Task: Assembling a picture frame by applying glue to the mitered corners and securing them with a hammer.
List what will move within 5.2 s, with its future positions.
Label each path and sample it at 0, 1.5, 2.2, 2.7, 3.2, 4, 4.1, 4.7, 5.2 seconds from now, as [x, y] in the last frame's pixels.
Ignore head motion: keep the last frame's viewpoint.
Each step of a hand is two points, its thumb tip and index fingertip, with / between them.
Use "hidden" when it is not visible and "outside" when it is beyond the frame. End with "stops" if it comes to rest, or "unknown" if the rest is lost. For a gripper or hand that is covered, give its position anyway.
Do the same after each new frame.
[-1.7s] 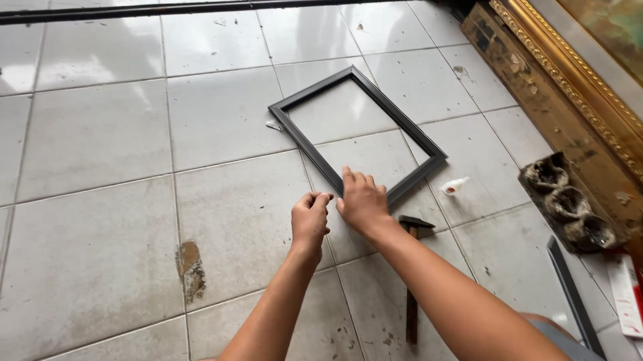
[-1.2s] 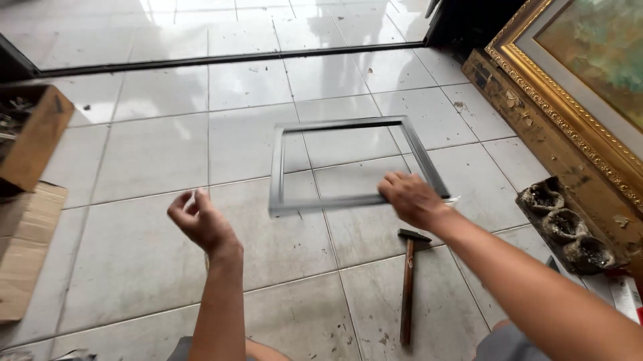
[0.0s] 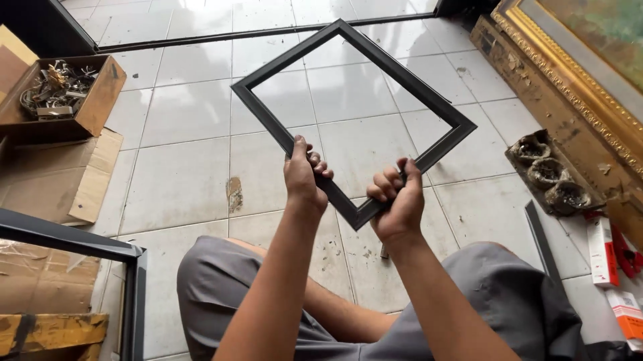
small black picture frame: [353, 120] [373, 128] [346, 128] [351, 150] [354, 170] [373, 142] [364, 130] [351, 146] [331, 170]
left hand: [299, 136]/[307, 147] [384, 228]/[366, 204] [303, 194]/[319, 185] [291, 191]/[300, 190] [333, 215]/[321, 209] [352, 218]/[349, 214] [336, 211]/[333, 207] [286, 197]/[320, 188] [272, 188]/[290, 197]
right hand: [409, 158]/[401, 163] [434, 156]/[425, 163] [358, 192]/[361, 186] [408, 171]/[382, 170] [391, 189]/[385, 194] [394, 176]/[387, 178] [414, 168]/[408, 170] [360, 189]/[355, 186] [429, 157]/[392, 163]

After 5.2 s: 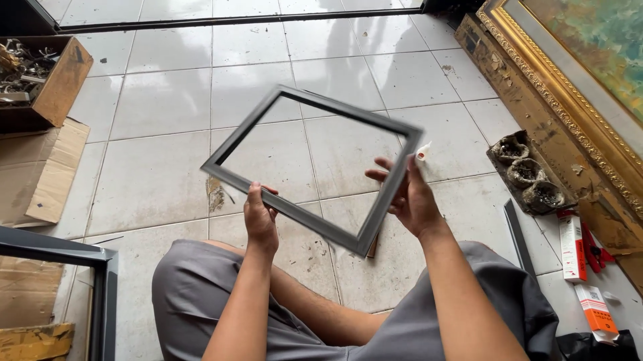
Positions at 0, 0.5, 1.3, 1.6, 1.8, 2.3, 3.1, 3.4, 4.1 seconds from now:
small black picture frame: [316, 165] [336, 138] [342, 147] [370, 116] [319, 99] [292, 163] [339, 139] [325, 140] [315, 126]
left hand: [255, 183]/[274, 193] [298, 191]/[312, 182] [277, 188]/[291, 189] [294, 190]/[273, 187] [324, 180]/[328, 163] [251, 176]/[266, 185] [313, 190]/[326, 194] [276, 182]/[289, 188] [261, 174]/[278, 184]
right hand: [416, 153]/[378, 158] [341, 187]/[335, 185] [399, 165]/[378, 165] [402, 158]/[380, 154] [334, 170]/[313, 152] [342, 185]/[345, 202] [367, 178]/[355, 193] [349, 187]/[356, 183] [399, 163]/[383, 171]

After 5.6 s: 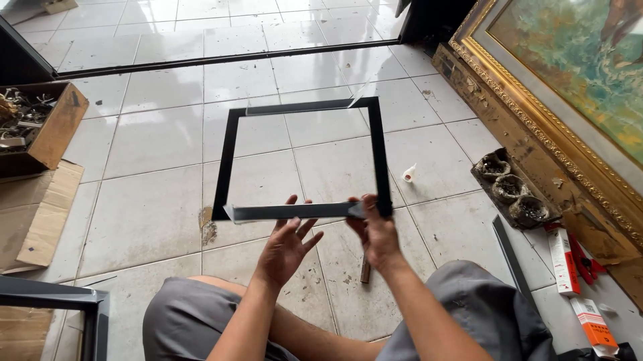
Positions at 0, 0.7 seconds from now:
small black picture frame: [303, 160] [314, 185]
left hand: [299, 219]/[295, 196] [243, 200]/[267, 189]

